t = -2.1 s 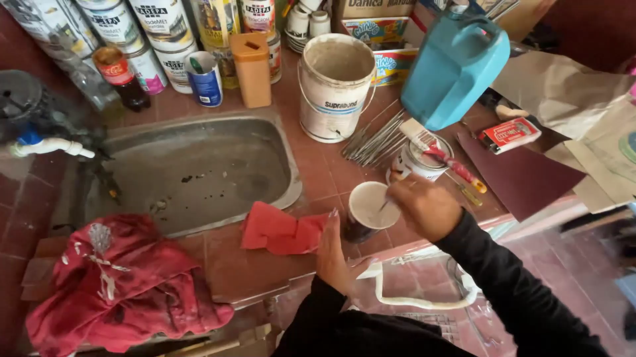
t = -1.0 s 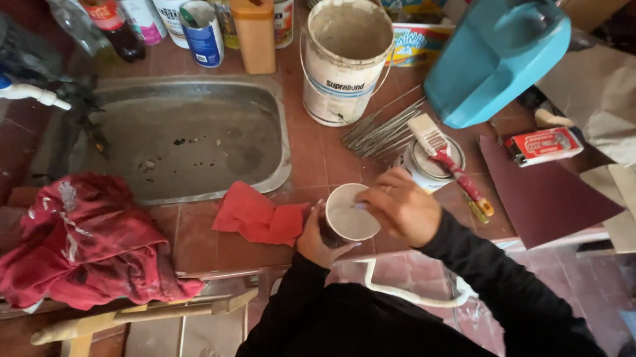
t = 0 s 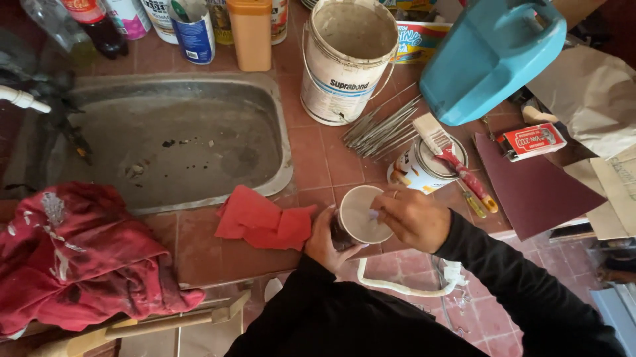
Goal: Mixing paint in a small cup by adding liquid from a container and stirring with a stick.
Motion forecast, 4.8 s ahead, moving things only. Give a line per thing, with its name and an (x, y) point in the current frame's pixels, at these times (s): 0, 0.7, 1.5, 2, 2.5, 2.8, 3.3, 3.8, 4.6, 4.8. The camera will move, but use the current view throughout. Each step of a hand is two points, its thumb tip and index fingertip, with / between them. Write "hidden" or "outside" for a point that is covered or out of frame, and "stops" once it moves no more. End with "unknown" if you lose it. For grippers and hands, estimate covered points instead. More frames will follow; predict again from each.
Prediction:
thin stirring stick: (372, 217) (367, 223) (372, 207) (375, 211) (375, 216) (373, 205) (369, 209) (376, 216) (420, 189) (451, 186)
right hand: (375, 212)/(374, 210) (372, 216)/(372, 219) (377, 203)/(377, 206) (378, 209)/(375, 205) (378, 209)/(376, 215) (379, 204)/(375, 204) (378, 206)/(379, 208) (376, 212)/(375, 213) (480, 172)/(469, 173) (517, 170)/(513, 176)

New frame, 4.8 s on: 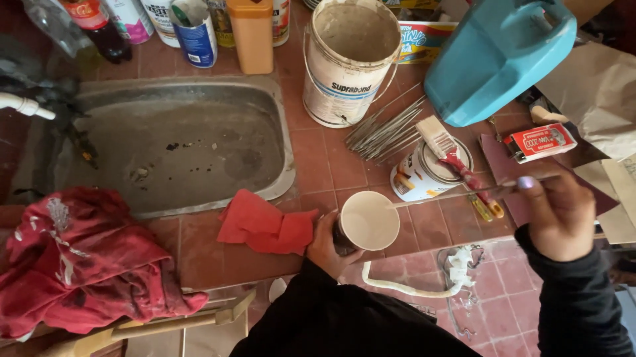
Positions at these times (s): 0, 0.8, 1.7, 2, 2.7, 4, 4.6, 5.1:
thin stirring stick: (457, 194) (448, 202) (464, 194) (430, 204) (460, 213) (424, 208) (457, 224) (326, 239)
left hand: (362, 252)/(335, 214) (362, 249)/(333, 213) (364, 248)/(335, 213) (362, 249)/(334, 213) (363, 249)/(332, 214) (371, 248)/(337, 212) (369, 250)/(334, 210) (321, 313)/(284, 278)
right hand: (526, 179)/(522, 185) (520, 196)/(510, 196) (532, 171)/(527, 189) (478, 201)/(471, 190) (540, 217)/(522, 214) (486, 198)/(469, 202) (532, 229)/(519, 222) (417, 309)/(394, 277)

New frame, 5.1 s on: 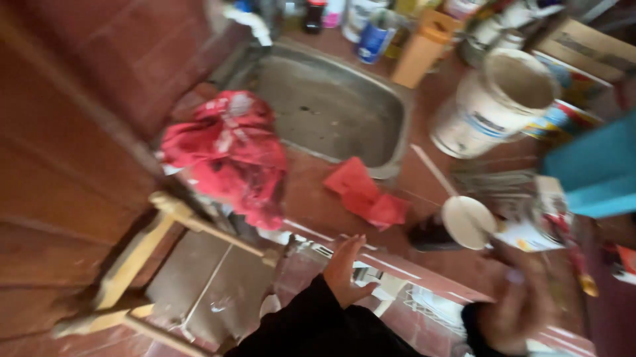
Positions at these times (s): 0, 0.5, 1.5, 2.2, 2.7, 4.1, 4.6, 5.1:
thin stirring stick: (457, 198) (226, 130) hidden hidden hidden hidden hidden hidden
red-handled paintbrush: (561, 228) (561, 228) (561, 228) outside (529, 226) (270, 159) stops
left hand: (378, 283)/(362, 239) (281, 291)/(263, 259) (431, 313)/(431, 283) (497, 311)/(498, 285) (416, 303)/(415, 285) outside (225, 2)/(238, 32) (261, 39)/(258, 34)
right hand: (521, 277)/(501, 253) (243, 167)/(233, 155) (588, 256)/(611, 243) outside (553, 274)/(536, 242) (362, 97)/(373, 101) (220, 247)/(232, 249) (377, 338)/(380, 314)

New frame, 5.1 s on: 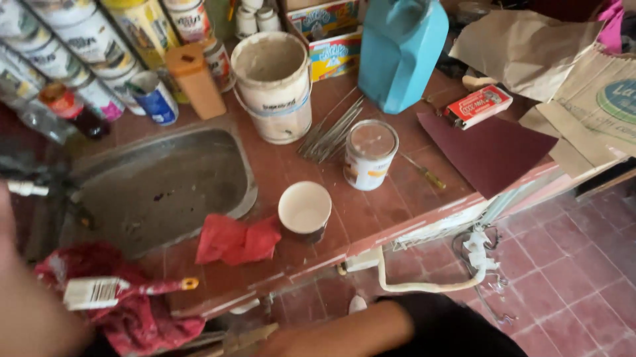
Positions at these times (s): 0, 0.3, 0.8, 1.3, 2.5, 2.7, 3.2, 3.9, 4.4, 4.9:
small white paint can: (370, 156) (370, 156) (370, 156) (381, 172) stops
round paint can lid: (373, 140) (373, 140) (373, 140) (383, 162) (387, 168) (386, 167) (387, 170) (388, 169) stops
yellow-handled screwdriver: (425, 172) (425, 172) (419, 165) (485, 162) (461, 168) (458, 168) (457, 173) (451, 195) (445, 192) (445, 201)
left hand: (14, 204)/(7, 202) (334, 304)/(354, 284) (405, 173)/(348, 145) (402, 188)/(339, 162) (405, 201)/(344, 167) (405, 200)/(343, 166) (404, 200)/(347, 165) (400, 204)/(353, 160) (410, 192)/(349, 167) (400, 199)/(352, 169)
right hand: outside/(294, 348) (421, 188)/(429, 179) (424, 173)/(431, 167) (500, 174)/(489, 161) (497, 172)/(475, 167) (499, 172)/(475, 167) (479, 181)/(469, 177) (464, 213)/(460, 204) (469, 215)/(463, 207) (465, 221)/(459, 211)

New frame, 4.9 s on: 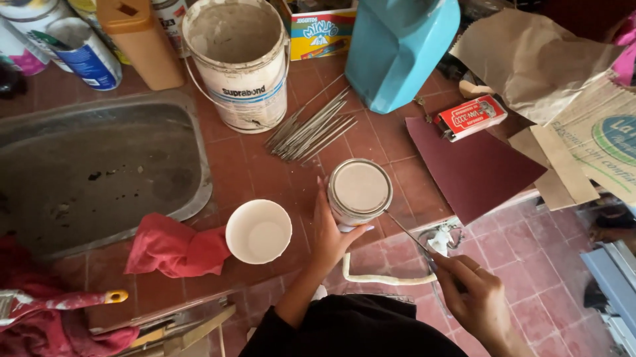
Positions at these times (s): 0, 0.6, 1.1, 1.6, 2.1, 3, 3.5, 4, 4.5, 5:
dark paper cup with white interior: (258, 232) (258, 232) (258, 232) (258, 232) (258, 232) (258, 237) (244, 231) (288, 181) (308, 160) (333, 153)
small white paint can: (358, 194) (358, 195) (354, 196) (355, 198) (354, 199) (356, 198) (355, 203) (344, 210) (343, 209) (343, 216)
round paint can lid: (361, 186) (361, 187) (358, 189) (361, 177) (387, 163) (379, 175) stops
yellow-handled screwdriver: (419, 244) (420, 203) (414, 198) (407, 192) stops
left hand: (370, 226)/(320, 187) (372, 228)/(321, 182) (370, 229)/(321, 183) (368, 229)/(320, 182) (365, 238)/(313, 178) (289, 266)/(226, 234) (262, 254)/(209, 220) (275, 199)/(275, 160) (300, 165)/(322, 153) (329, 167)/(353, 156)
right hand: (437, 269)/(433, 256) (421, 222)/(423, 200) (359, 230)/(341, 164) (365, 212)/(351, 146) (376, 173)/(412, 149) (339, 238)/(358, 198) (326, 234)/(364, 198) (314, 236)/(351, 205) (315, 233)/(369, 204) (316, 236)/(372, 203)

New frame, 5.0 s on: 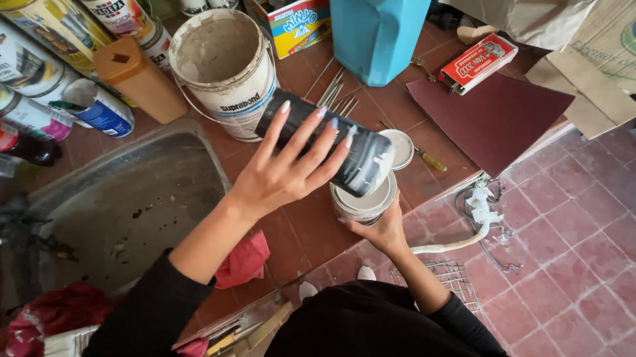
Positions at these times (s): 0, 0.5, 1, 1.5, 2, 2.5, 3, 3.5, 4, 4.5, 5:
dark paper cup with white interior: (328, 143) (348, 132) (345, 132) (344, 144) (324, 150) (316, 154) (305, 159) (293, 165) (301, 171) (273, 199) (308, 222)
small white paint can: (364, 196) (365, 197) (365, 198) (365, 199) (364, 193) (362, 189) (361, 189) (361, 187) (359, 189) (383, 178) (366, 174)
left hand: (330, 155)/(351, 139) (355, 148)/(378, 136) (353, 148)/(375, 135) (350, 157)/(368, 147) (321, 151)/(338, 139) (293, 175)/(303, 125) (300, 194)/(280, 142) (304, 201)/(269, 159) (293, 198)/(272, 159) (288, 226)/(244, 192) (325, 252)/(284, 210)
right hand: (343, 221)/(390, 177) (346, 221)/(386, 174) (346, 221)/(390, 176) (346, 221)/(390, 175) (342, 220)/(389, 177) (342, 221)/(387, 177) (342, 220)/(392, 171) (335, 217)/(385, 181) (327, 216)/(378, 184) (359, 210)/(405, 168) (368, 213)/(404, 130)

